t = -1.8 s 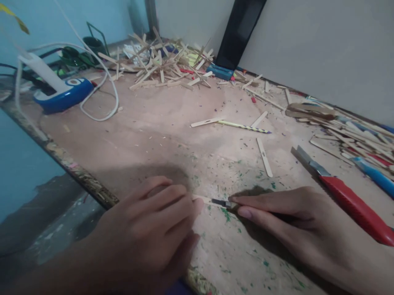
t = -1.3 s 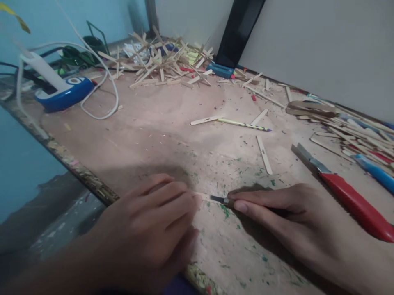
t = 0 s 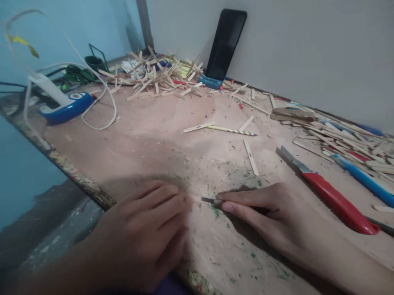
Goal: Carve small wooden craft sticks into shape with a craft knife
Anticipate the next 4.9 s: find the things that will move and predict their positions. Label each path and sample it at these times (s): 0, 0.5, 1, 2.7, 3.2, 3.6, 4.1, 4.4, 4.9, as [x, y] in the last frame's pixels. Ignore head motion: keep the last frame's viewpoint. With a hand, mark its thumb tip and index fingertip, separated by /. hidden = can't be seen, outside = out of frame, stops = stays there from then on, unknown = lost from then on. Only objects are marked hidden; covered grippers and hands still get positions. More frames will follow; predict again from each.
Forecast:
craft knife with a slim wooden handle: [217, 202] [222, 198] [229, 193] hidden hidden hidden [221, 207] stops
flat wooden craft stick: [196, 199] [197, 197] [198, 199] [203, 209] stops
left hand: [185, 220]/[189, 220] [184, 215]/[192, 212] [177, 202]/[194, 214] [182, 207]/[189, 220] [174, 211]/[191, 224] [180, 209]/[191, 222] [178, 208]/[191, 224] [179, 209]/[188, 227] [183, 209]/[191, 226]
right hand: [220, 201]/[232, 231] [227, 196]/[220, 214] [234, 192]/[215, 194] unknown

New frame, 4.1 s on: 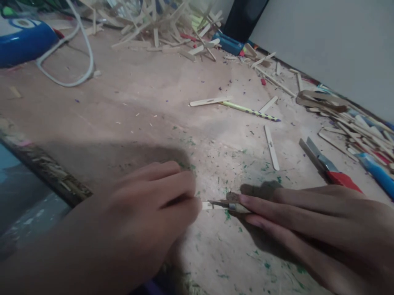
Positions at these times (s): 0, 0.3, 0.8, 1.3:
left hand: [176, 205]/[192, 225] [178, 206]/[187, 228] [184, 207]/[192, 228] [190, 210]/[184, 232]
right hand: [264, 214]/[235, 214] [261, 216]/[230, 210] [261, 220]/[227, 212] [246, 215]/[223, 211]

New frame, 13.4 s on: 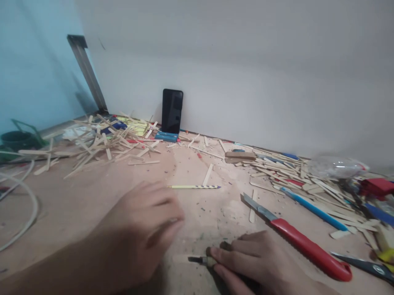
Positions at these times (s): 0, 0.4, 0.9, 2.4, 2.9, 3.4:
craft knife with a slim wooden handle: hidden [210, 263] [212, 262] [224, 270] [224, 254] [224, 238]
flat wooden craft stick: [187, 259] [189, 261] [193, 258] [199, 264] [198, 262] [202, 257]
left hand: [175, 213]/[175, 233] [177, 255]/[173, 279] [179, 254]/[178, 283] [180, 258]/[180, 283] [182, 254]/[185, 280] [181, 250]/[187, 271]

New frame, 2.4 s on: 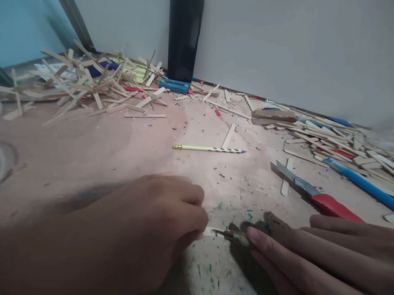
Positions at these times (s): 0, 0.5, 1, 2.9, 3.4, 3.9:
craft knife with a slim wooden handle: [240, 238] [245, 224] [250, 207] hidden hidden [252, 208]
flat wooden craft stick: [211, 232] [210, 231] [216, 226] [218, 224] [214, 224] [212, 234]
left hand: [186, 222]/[187, 250] [189, 218]/[192, 247] [188, 216]/[194, 237] [179, 225]/[194, 239] [186, 213]/[188, 240] [191, 211]/[197, 234]

